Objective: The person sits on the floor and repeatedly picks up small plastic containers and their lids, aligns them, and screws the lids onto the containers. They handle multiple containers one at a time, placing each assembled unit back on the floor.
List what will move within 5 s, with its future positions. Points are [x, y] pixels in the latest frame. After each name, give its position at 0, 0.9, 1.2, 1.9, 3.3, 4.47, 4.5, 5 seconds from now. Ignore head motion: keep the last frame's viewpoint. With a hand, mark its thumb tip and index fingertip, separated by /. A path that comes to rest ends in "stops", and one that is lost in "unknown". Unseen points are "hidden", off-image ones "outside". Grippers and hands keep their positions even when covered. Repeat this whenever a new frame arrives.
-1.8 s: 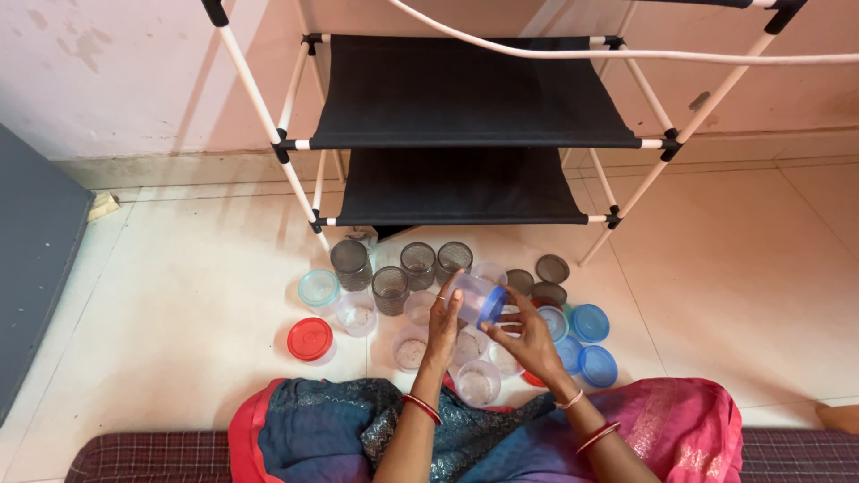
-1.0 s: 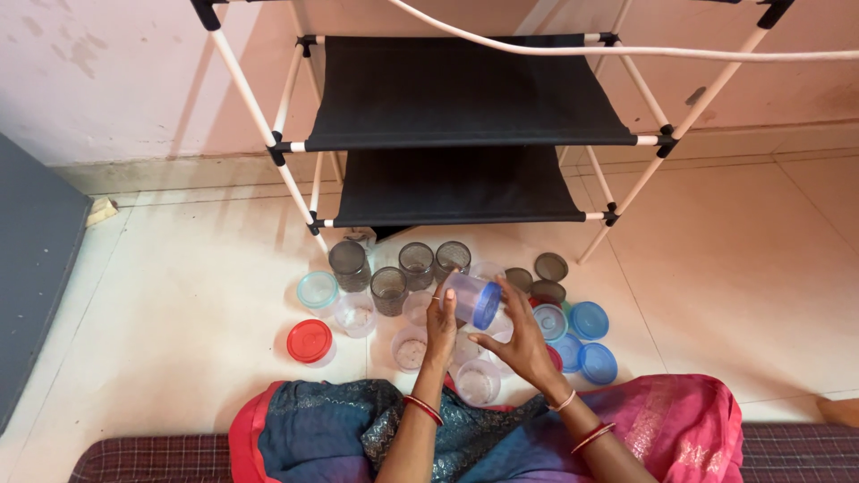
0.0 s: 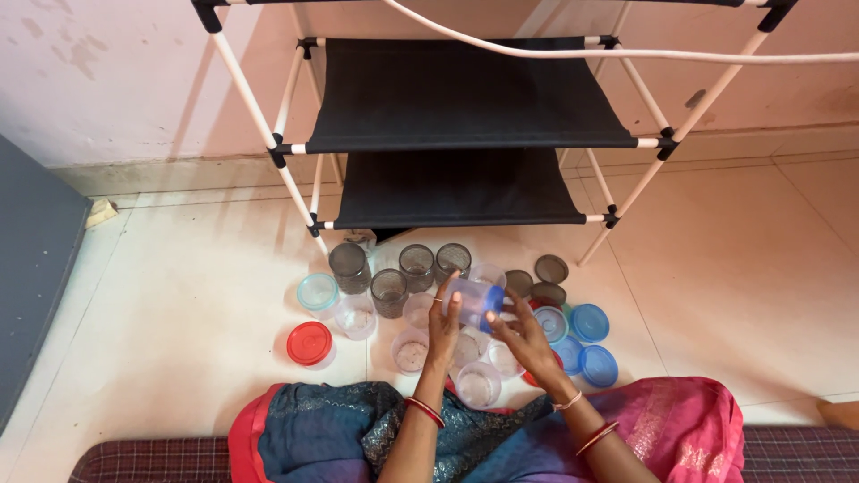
left hand: [456, 294]/[459, 273] [464, 300]/[465, 278] [468, 303]/[461, 277] [467, 304]/[465, 279] [468, 309]/[465, 281] [460, 298]/[471, 288] [458, 299]/[471, 287] [471, 307]/[469, 281]
right hand: [487, 315]/[503, 286] [483, 332]/[502, 287] [483, 335]/[497, 284] [486, 324]/[505, 290] [486, 331]/[507, 288] [486, 338]/[501, 289] [487, 337]/[501, 288] [489, 330]/[505, 284]

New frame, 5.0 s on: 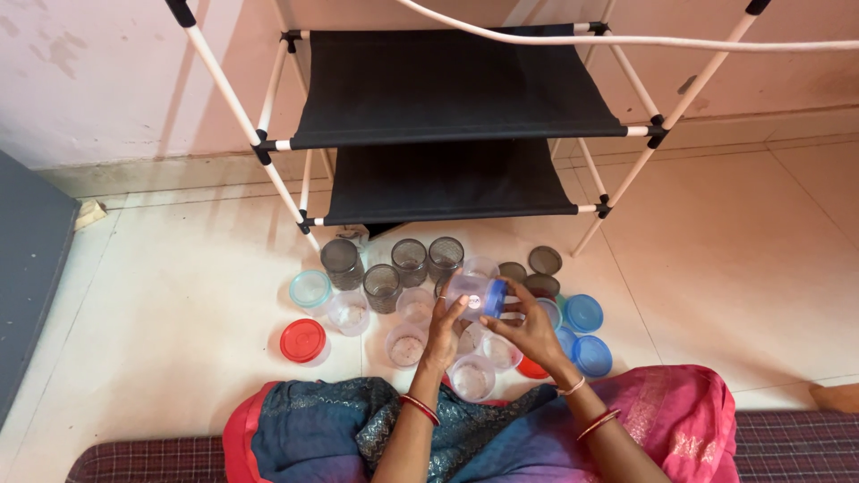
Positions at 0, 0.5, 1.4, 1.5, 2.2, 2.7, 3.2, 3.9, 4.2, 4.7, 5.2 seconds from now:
blue plastic lid: [494, 299] [500, 298] [530, 284] [541, 283] [542, 303] stops
clear plastic container: [467, 295] [473, 293] [482, 290] [482, 290] [482, 290] [469, 290] [403, 301] [350, 341] [357, 341] stops
red plastic lid: [302, 339] [302, 339] [302, 339] [302, 339] [302, 339] [302, 339] [302, 339] [305, 331] [306, 327] [348, 296] [457, 289]
clear plastic container: [310, 354] [310, 354] [310, 354] [310, 354] [310, 354] [310, 354] [310, 354] hidden hidden hidden [451, 304]
left hand: [461, 301]/[460, 275] [468, 299]/[465, 270] [478, 294]/[470, 272] [485, 297]/[471, 273] [477, 295]/[471, 271] [470, 303]/[455, 277] [384, 290]/[389, 284] [313, 347]/[288, 316] [314, 345]/[292, 311] [364, 309]/[322, 274] [460, 311]/[421, 257]
right hand: [480, 324]/[496, 277] [488, 320]/[504, 274] [518, 299]/[540, 260] [525, 296]/[553, 261] [535, 296]/[550, 274] [490, 311]/[490, 301] [419, 324]/[417, 312] [364, 356]/[360, 352] [363, 358]/[355, 348] [394, 314]/[387, 295] [453, 321]/[468, 262]

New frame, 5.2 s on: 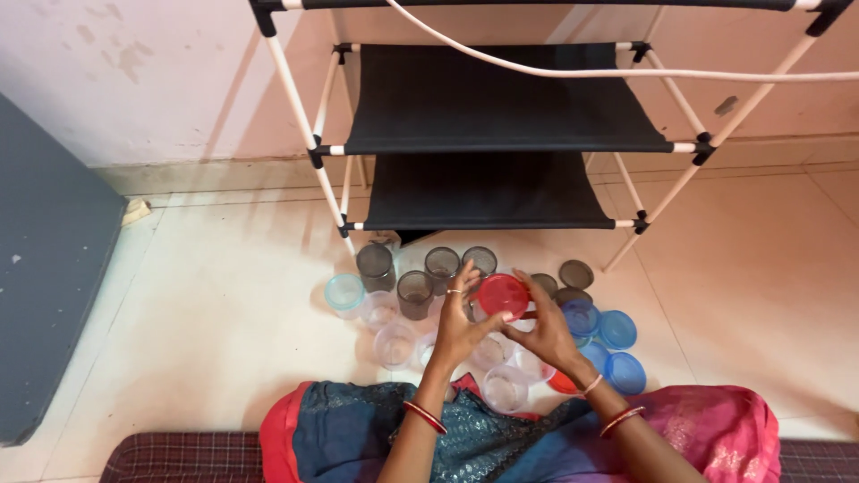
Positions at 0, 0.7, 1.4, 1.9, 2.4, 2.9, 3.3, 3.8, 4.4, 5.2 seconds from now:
red plastic lid: [502, 297] [528, 315] [529, 309] [527, 309] [526, 312] [529, 316] [529, 312] [529, 313] [527, 313] [537, 310]
clear plastic container: [494, 311] [504, 307] [503, 302] [502, 302] [501, 304] [504, 305] [503, 305] [502, 303] [500, 304] [510, 302]
left hand: [508, 317]/[469, 263] [494, 296]/[500, 277] [496, 299]/[497, 276] [494, 297]/[496, 276] [493, 299]/[495, 278] [499, 301]/[501, 281] [495, 300]/[497, 290] [493, 302]/[496, 289] [493, 301]/[494, 288] [501, 304]/[499, 285]
right hand: [499, 328]/[516, 270] [525, 330]/[533, 296] [527, 321]/[544, 286] [522, 326]/[545, 285] [526, 322]/[542, 289] [523, 325]/[539, 294] [522, 325]/[543, 291] [522, 327]/[542, 292] [520, 341]/[534, 287] [524, 331]/[542, 287]

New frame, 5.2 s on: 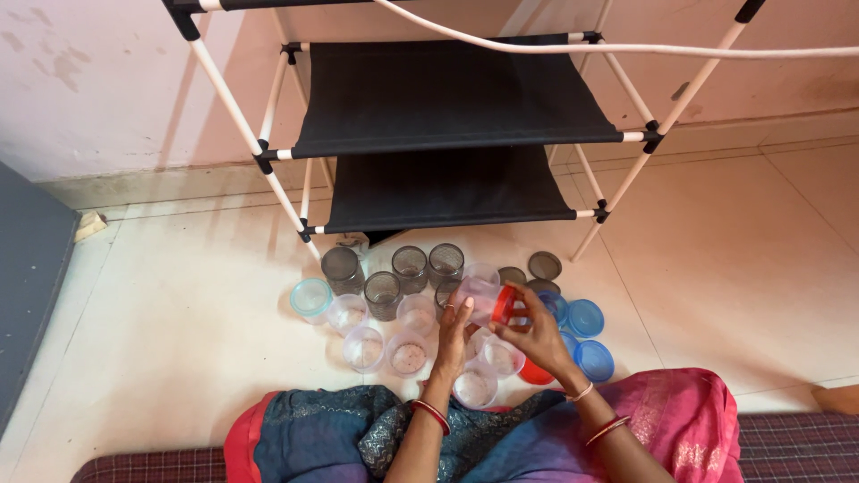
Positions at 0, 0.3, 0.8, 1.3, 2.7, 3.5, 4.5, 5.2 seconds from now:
red plastic lid: [505, 306] [505, 305] [497, 302] [498, 303] [502, 305] [514, 299] [523, 293] [525, 297]
clear plastic container: [478, 299] [478, 299] [472, 298] [470, 298] [475, 301] [489, 293] [500, 285] [500, 285]
left hand: [467, 302]/[466, 283] [468, 307]/[467, 282] [464, 299]/[463, 280] [460, 299]/[466, 283] [469, 299]/[469, 279] [479, 289]/[479, 270] [494, 285]/[489, 258] [474, 276]/[499, 276]
right hand: [490, 328]/[506, 282] [492, 327]/[505, 281] [498, 311]/[515, 278] [489, 321]/[511, 276] [491, 335]/[510, 273] [506, 325]/[521, 272] [514, 313]/[530, 261] [517, 312]/[527, 260]

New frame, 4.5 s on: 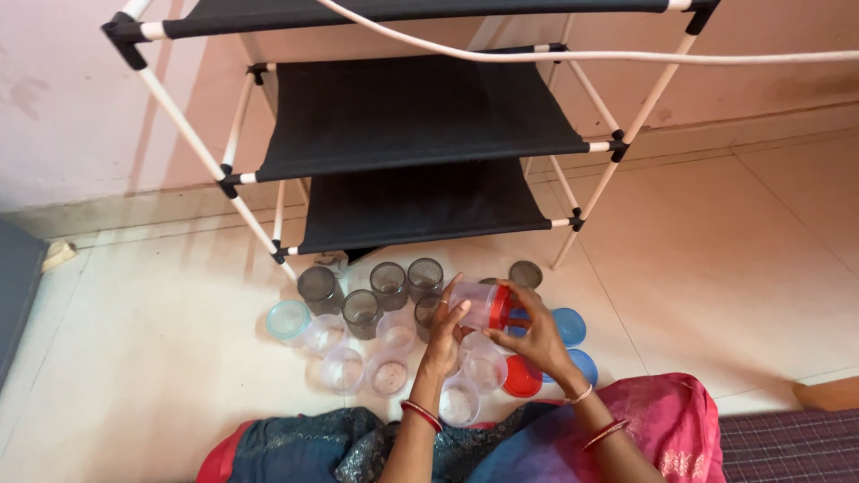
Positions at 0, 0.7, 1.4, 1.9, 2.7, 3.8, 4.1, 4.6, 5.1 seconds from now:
red plastic lid: [499, 309] [502, 312] [537, 282] [538, 302] stops
clear plastic container: [471, 305] [473, 305] [487, 298] [482, 301] [472, 303] [371, 320] [302, 341] [267, 368] [281, 372]
left hand: [465, 304]/[461, 276] [447, 295]/[474, 293] [484, 300]/[475, 280] [480, 304]/[468, 283] [476, 315]/[460, 291] [363, 335]/[355, 301] [284, 339]/[284, 324] [244, 376]/[241, 368] [248, 368]/[236, 352]
right hand: [485, 333]/[500, 279] [489, 331]/[497, 278] [519, 296]/[543, 257] [526, 312]/[541, 298] [492, 315]/[490, 312] [385, 342]/[384, 319] [311, 363]/[312, 340] [276, 389]/[267, 367] [274, 355]/[267, 342]

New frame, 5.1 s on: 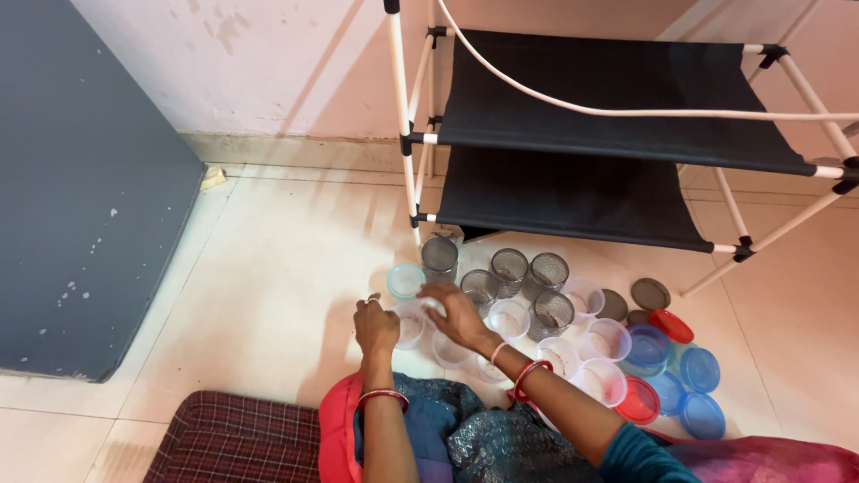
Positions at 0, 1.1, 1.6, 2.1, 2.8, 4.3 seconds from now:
clear container with teal lid: [407, 283] [452, 271] [569, 285] [592, 304] [582, 317] [581, 317]
left hand: [386, 315]/[377, 297] [429, 289]/[431, 260] [546, 297]/[559, 272] [590, 313]/[582, 288] [575, 302]/[589, 302] [567, 301]/[585, 304]
right hand: [426, 310]/[421, 296] [492, 287]/[485, 258] [577, 315]/[610, 264] [618, 330]/[646, 293] [609, 359]/[636, 302] [615, 361]/[635, 305]

